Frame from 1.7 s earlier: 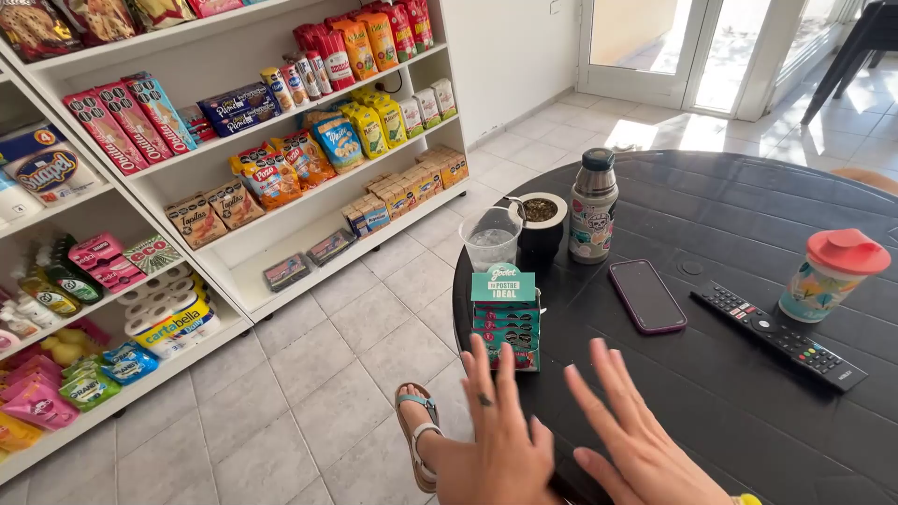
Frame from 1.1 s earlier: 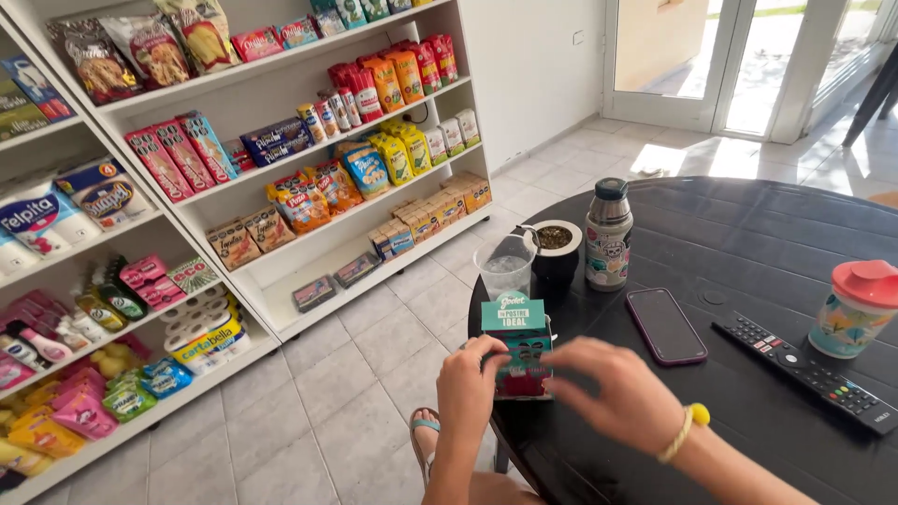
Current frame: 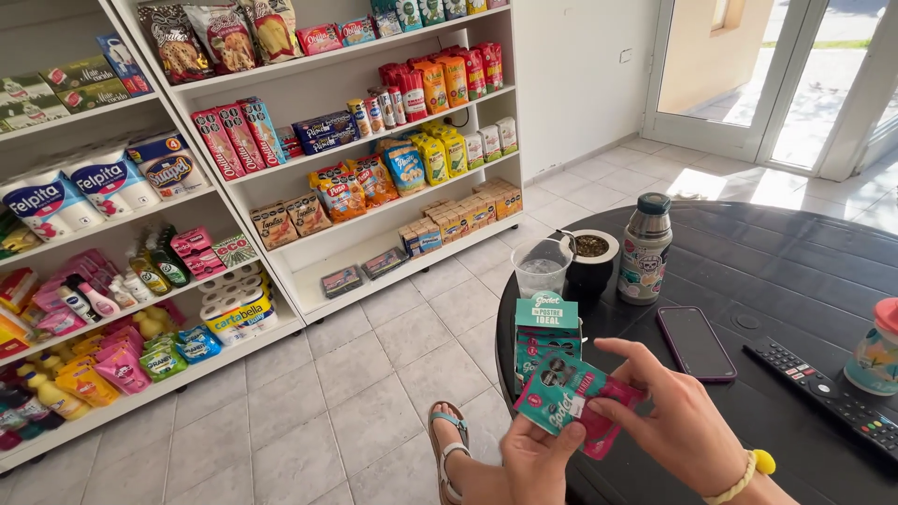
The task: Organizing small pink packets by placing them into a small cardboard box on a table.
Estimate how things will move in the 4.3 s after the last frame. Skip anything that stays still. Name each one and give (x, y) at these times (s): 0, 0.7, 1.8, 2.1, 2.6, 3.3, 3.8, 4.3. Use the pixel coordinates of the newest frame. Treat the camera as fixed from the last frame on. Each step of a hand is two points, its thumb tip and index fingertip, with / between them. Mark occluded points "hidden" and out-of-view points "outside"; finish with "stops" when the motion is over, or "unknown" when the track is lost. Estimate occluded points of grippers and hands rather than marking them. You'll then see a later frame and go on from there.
teal and pink Godet packet: (578, 403) (600, 406) (620, 392) (623, 392) (640, 401) (649, 451) stops
teal and pink Godet packet: (536, 353) (536, 353) (536, 353) (536, 353) (536, 353) (550, 372) (575, 350) (606, 397)
left hand: (576, 417)/(562, 392) (607, 443)/(619, 459) (604, 418)/(609, 420) (598, 422)/(607, 434) (546, 381)/(525, 358) (533, 361)/(519, 359) (528, 342)/(522, 352) (620, 429)/(623, 421)
right hand: (597, 405)/(597, 350) (616, 380)/(648, 401) (635, 365)/(632, 388) (624, 377)/(617, 365) (641, 387)/(620, 375) (625, 411)/(626, 388) (599, 389)/(609, 315) (616, 377)/(604, 349)

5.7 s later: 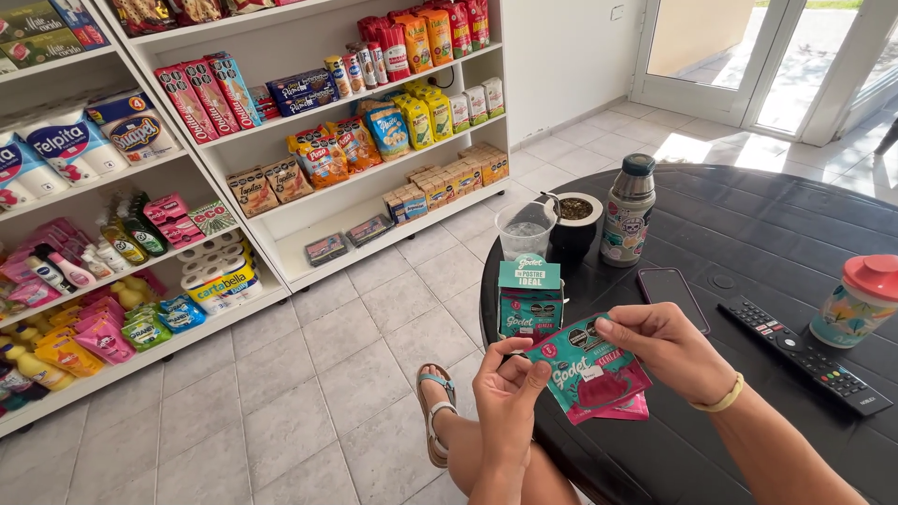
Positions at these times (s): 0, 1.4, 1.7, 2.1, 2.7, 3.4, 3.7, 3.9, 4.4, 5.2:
teal and pink Godet packet: (589, 368) (595, 364) (599, 366) (608, 376) (616, 370) (608, 368) (612, 404) stops
teal and pink Godet packet: (530, 320) (530, 320) (530, 320) (530, 320) (530, 320) (530, 320) (541, 324) (542, 325) (590, 317) (624, 367)
left hand: (548, 361)/(531, 343) (608, 391)/(607, 383) (610, 395)/(611, 392) (611, 398)/(608, 406) (608, 388)/(613, 385) (506, 317)/(513, 314) (527, 308)/(530, 300) (529, 305)/(530, 304) (554, 301)/(552, 307) (581, 376)/(575, 390)
right hand: (599, 323)/(626, 356) (604, 305)/(596, 325) (605, 307)/(595, 327) (591, 348)/(590, 339) (596, 334)/(595, 331) (607, 344)/(600, 336) (621, 357)/(606, 344) (608, 349)/(596, 335) (574, 355)/(568, 314) (620, 361)/(622, 349)

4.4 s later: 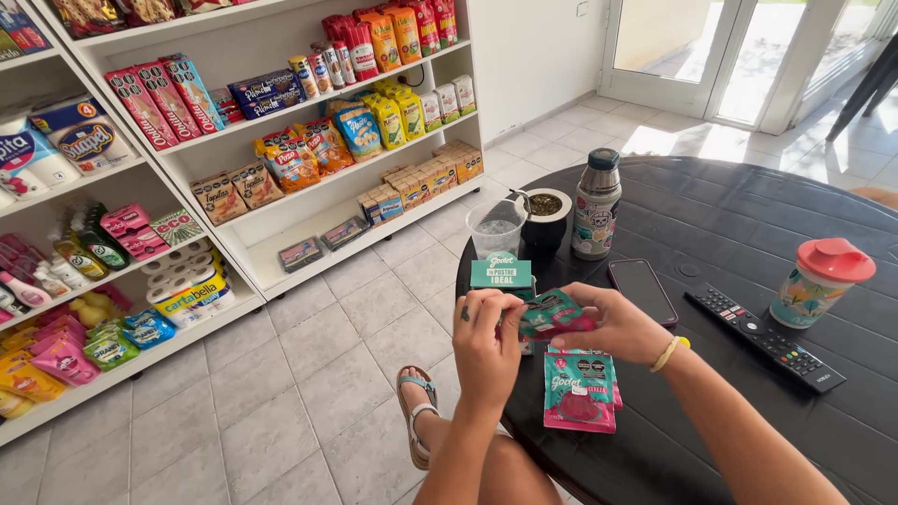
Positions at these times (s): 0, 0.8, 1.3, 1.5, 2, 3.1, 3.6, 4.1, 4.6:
teal and pink Godet packet: (557, 316) (592, 363) (562, 355) (559, 339) (555, 340) (566, 362) (562, 315) (587, 312) (586, 322)
left hand: (522, 300)/(521, 306) (554, 373)/(550, 387) (540, 359)/(528, 346) (554, 368)/(558, 350) (541, 368)/(532, 374) (544, 369)/(545, 361) (515, 330)/(519, 334) (504, 308)/(504, 289) (508, 297)/(504, 301)
right hand: (547, 352)/(540, 311) (590, 356)/(592, 344) (570, 371)/(555, 353) (568, 352)/(552, 330) (574, 310)/(565, 308) (572, 322)/(567, 334) (572, 332)/(566, 303) (591, 319)/(607, 296) (588, 330)/(609, 299)

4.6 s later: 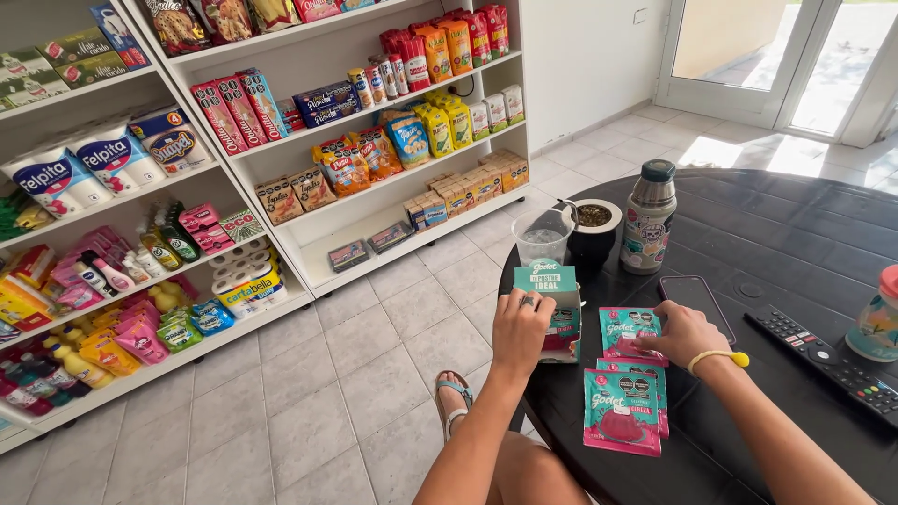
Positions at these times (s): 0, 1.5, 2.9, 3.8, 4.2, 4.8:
teal and pink Godet packet: (558, 327) (640, 385) (652, 388) (643, 382) (637, 378) (627, 383)
left hand: (549, 306)/(545, 309) (631, 387)/(617, 373) (610, 390)/(593, 380) (593, 385)/(589, 393) (604, 385)/(600, 369) (601, 381)/(593, 365)
right hand: (633, 344)/(657, 314) (610, 347)/(628, 354) (612, 381)/(640, 387) (610, 383)/(604, 376) (606, 374)/(596, 364) (606, 367)/(599, 377)

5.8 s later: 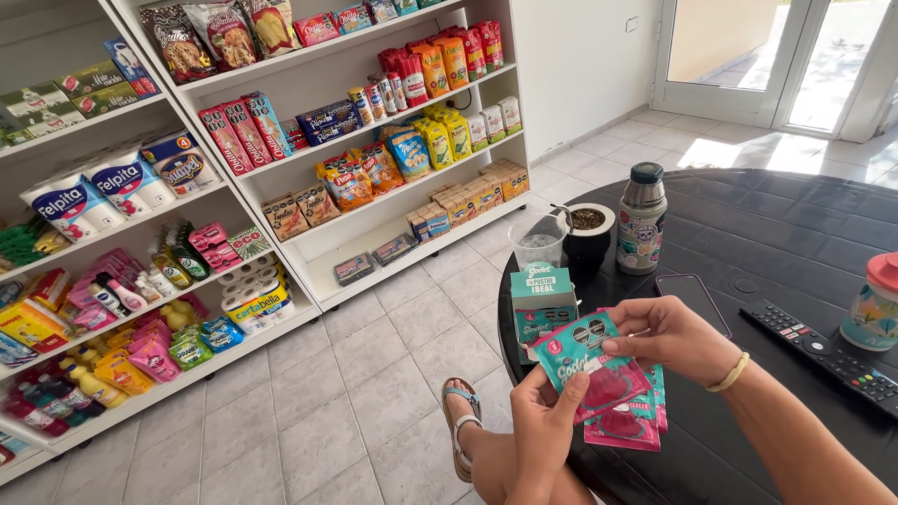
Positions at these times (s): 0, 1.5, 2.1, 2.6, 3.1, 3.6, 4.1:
teal and pink Godet packet: (591, 366) (629, 351) stops
teal and pink Godet packet: (539, 324) (539, 324) (568, 329) (573, 309) (601, 325) (629, 347) (608, 340)
left hand: (583, 372)/(582, 359) (572, 342)/(564, 310) (554, 320)/(560, 322) (552, 297)/(554, 304) (581, 338)/(581, 342) (622, 381)/(622, 369) (575, 340)/(572, 352)
right hand: (603, 346)/(615, 343) (630, 335)/(644, 313) (620, 327)/(624, 316) (589, 353)/(589, 325) (617, 316)/(619, 323) (630, 324)/(635, 335) (637, 348)/(646, 353)

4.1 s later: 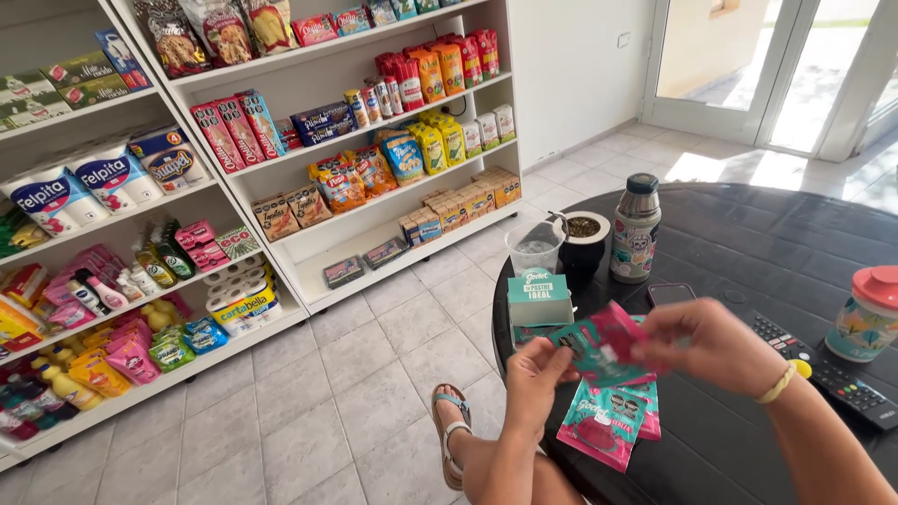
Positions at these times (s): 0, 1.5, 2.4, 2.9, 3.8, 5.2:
teal and pink Godet packet: (606, 346) (627, 306) (615, 358) (610, 351) (602, 339) (602, 339)
teal and pink Godet packet: hidden (545, 335) (553, 321) (593, 344) (585, 409) (624, 378)
left hand: (569, 347)/(567, 358) (524, 348)/(529, 351) (539, 312)/(536, 313) (572, 373)/(567, 383) (538, 384)/(527, 357) (635, 455)/(600, 390)
right hand: (632, 355)/(641, 360) (641, 314)/(639, 295) (612, 356)/(620, 329) (607, 345)/(611, 346) (586, 413)/(569, 402) (629, 357)/(645, 350)

